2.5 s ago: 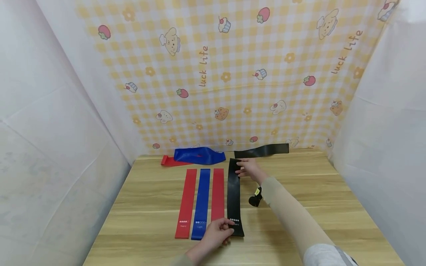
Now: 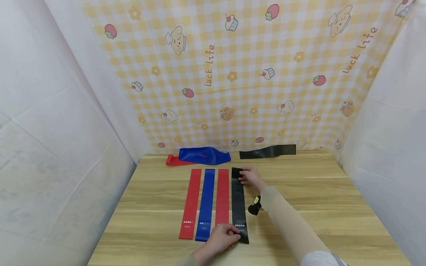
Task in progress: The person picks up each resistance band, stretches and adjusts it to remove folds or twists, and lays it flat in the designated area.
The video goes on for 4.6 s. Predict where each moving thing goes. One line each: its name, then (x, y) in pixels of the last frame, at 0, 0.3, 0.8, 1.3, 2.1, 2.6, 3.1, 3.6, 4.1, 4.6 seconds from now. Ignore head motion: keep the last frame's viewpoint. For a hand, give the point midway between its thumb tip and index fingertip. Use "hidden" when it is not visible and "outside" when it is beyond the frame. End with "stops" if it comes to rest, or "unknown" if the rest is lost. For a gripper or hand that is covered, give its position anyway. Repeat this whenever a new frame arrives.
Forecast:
blue resistance band: (204, 154) (204, 154) (204, 154) (204, 154) (204, 154) (204, 154) (202, 154) (195, 155) (190, 159) (188, 158)
left hand: (239, 239) (239, 239) (239, 240) (239, 238) (237, 237) (237, 238) (234, 226) (197, 175) (193, 171) (183, 161)
right hand: (239, 171) (239, 172) (239, 171) (238, 168) (224, 165) (223, 165) (219, 157) (205, 161) (190, 181) (195, 171)

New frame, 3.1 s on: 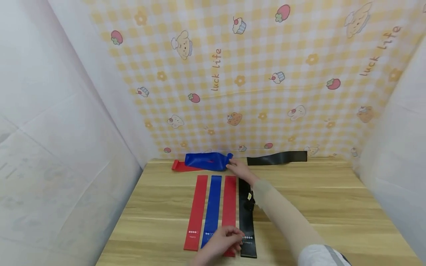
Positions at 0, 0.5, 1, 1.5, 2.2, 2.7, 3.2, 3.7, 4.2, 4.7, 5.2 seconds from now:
blue resistance band: (208, 160) (202, 161) (196, 165) (194, 164) (189, 158) (202, 164) (223, 184) (232, 203) (235, 215) (235, 219) (233, 220)
left hand: (241, 238) (203, 183) (198, 178) (189, 168) (183, 157) (195, 165) (202, 193) (202, 213) (202, 222) (199, 220) (195, 221)
right hand: (226, 163) (211, 168) (196, 189) (201, 179) (196, 162) (212, 155) (242, 161) (258, 185) (264, 203) (264, 209) (264, 210)

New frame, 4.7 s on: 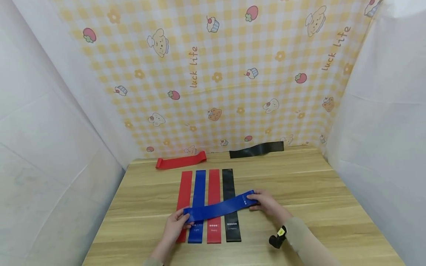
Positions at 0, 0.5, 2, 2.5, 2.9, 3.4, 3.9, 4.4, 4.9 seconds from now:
left hand: (186, 213) (181, 215) (177, 214) (176, 212) (177, 212) (183, 214) (177, 208) (178, 205) (177, 204)
right hand: (246, 197) (246, 198) (245, 200) (245, 201) (245, 205) (246, 207) (250, 206) (251, 208) (251, 210)

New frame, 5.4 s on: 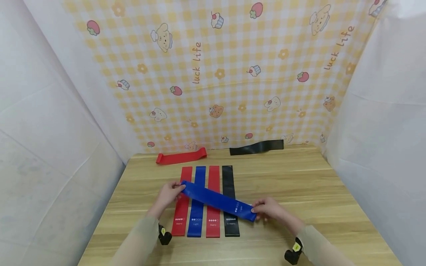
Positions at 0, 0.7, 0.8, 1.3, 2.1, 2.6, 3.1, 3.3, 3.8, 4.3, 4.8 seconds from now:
blue resistance band: (218, 201) (221, 199) (221, 199) (225, 198) (230, 194) (233, 195) (237, 194) (237, 194) (239, 193) (242, 193) (243, 196)
left hand: (181, 188) (187, 180) (188, 179) (193, 174) (202, 167) (209, 164) (215, 163) (218, 163) (225, 162) (230, 161) (233, 163)
right hand: (250, 212) (251, 215) (251, 216) (251, 222) (253, 222) (250, 226) (249, 228) (249, 228) (248, 230) stops

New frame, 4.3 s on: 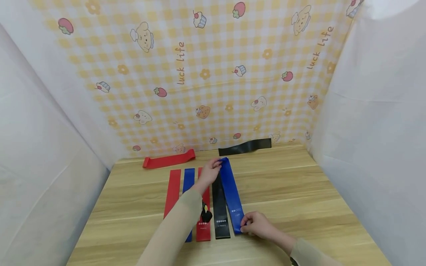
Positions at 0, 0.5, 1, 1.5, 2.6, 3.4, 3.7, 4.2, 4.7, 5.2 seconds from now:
left hand: (218, 162) (222, 164) (224, 166) (226, 169) (230, 177) (231, 178) (232, 184) (232, 184) (210, 174) (181, 175)
right hand: (239, 231) (239, 233) (239, 234) (238, 234) (239, 235) (239, 233) (239, 234) (239, 235) (232, 218) (208, 183)

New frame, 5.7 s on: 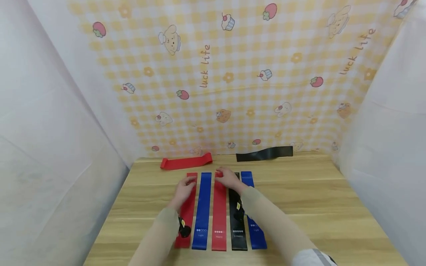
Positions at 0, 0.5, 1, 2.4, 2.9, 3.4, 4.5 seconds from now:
red resistance band: (186, 163) (186, 163) (186, 163) (178, 164) (176, 165) (175, 165) (169, 159)
left hand: (193, 181) (193, 184) (193, 186) (177, 169) (176, 171) (174, 168) (165, 155)
right hand: (213, 174) (211, 171) (205, 167) (178, 186) (177, 186) (183, 173) (170, 158)

